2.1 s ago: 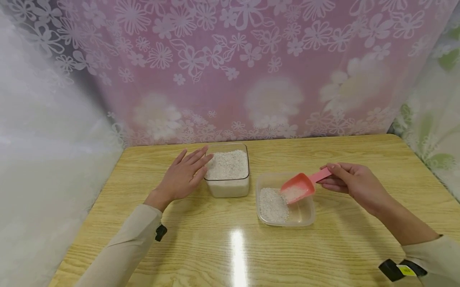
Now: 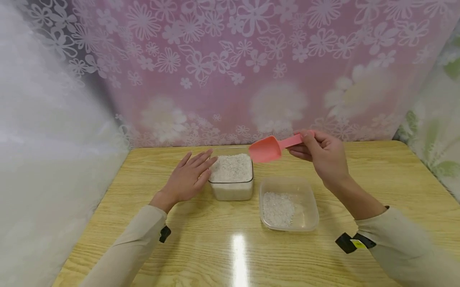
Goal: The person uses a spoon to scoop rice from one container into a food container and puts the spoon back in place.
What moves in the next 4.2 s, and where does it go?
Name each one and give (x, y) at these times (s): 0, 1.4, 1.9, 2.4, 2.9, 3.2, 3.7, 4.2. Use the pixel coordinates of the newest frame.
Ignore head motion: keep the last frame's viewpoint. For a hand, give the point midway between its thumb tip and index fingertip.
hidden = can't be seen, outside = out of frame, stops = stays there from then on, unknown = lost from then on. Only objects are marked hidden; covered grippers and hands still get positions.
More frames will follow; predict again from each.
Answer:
pink plastic scoop: (272, 147) (237, 170) (237, 169) (247, 160) (254, 154) (260, 152) (280, 157) (306, 174)
right hand: (301, 135) (256, 157) (262, 158) (275, 151) (282, 146) (288, 144) (310, 149) (337, 165)

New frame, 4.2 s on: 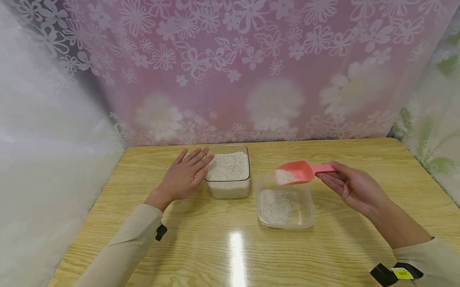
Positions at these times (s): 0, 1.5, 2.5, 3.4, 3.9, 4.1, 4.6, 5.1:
pink plastic scoop: (303, 171) (319, 197) (326, 195) (325, 192) (324, 189) (322, 185) (317, 182) (314, 170)
right hand: (333, 163) (347, 182) (357, 179) (354, 173) (351, 170) (347, 167) (338, 167) (340, 157)

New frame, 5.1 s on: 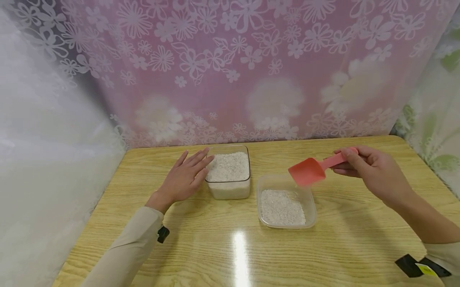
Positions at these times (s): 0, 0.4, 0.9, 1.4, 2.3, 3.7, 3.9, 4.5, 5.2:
pink plastic scoop: (315, 170) (296, 148) (258, 152) (240, 159) (232, 168) (247, 157) (252, 156) (287, 161) (312, 176)
right hand: (341, 157) (325, 136) (284, 136) (256, 145) (249, 154) (273, 146) (280, 144) (314, 150) (341, 166)

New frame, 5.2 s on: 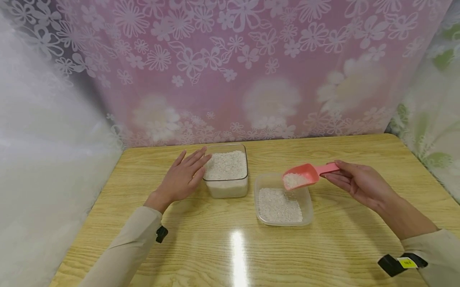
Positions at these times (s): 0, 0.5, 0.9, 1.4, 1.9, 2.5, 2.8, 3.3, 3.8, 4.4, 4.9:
pink plastic scoop: (308, 174) (306, 174) (306, 174) (313, 173) (318, 173) (321, 174) (318, 185) (310, 198) (305, 168) (267, 150) (239, 154)
right hand: (337, 164) (334, 163) (334, 162) (342, 161) (347, 160) (349, 160) (346, 169) (331, 177) (336, 151) (293, 134) (262, 138)

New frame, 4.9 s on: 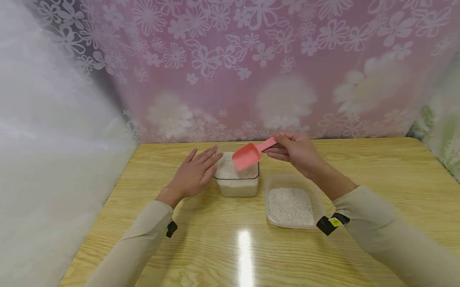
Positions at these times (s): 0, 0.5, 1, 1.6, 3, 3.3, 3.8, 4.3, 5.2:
pink plastic scoop: (252, 154) (238, 165) (241, 165) (248, 160) (317, 183) (320, 193) (321, 200) (325, 199) (331, 197)
right hand: (275, 138) (255, 151) (262, 151) (276, 149) (346, 171) (349, 179) (350, 184) (354, 182) (358, 177)

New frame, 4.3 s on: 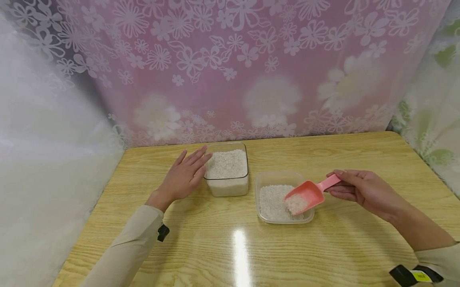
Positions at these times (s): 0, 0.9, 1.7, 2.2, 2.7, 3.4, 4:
pink plastic scoop: (311, 194) (317, 192) (319, 192) (318, 180) (302, 154) (256, 151) (234, 158)
right hand: (338, 176) (341, 171) (340, 171) (343, 161) (332, 140) (283, 138) (259, 145)

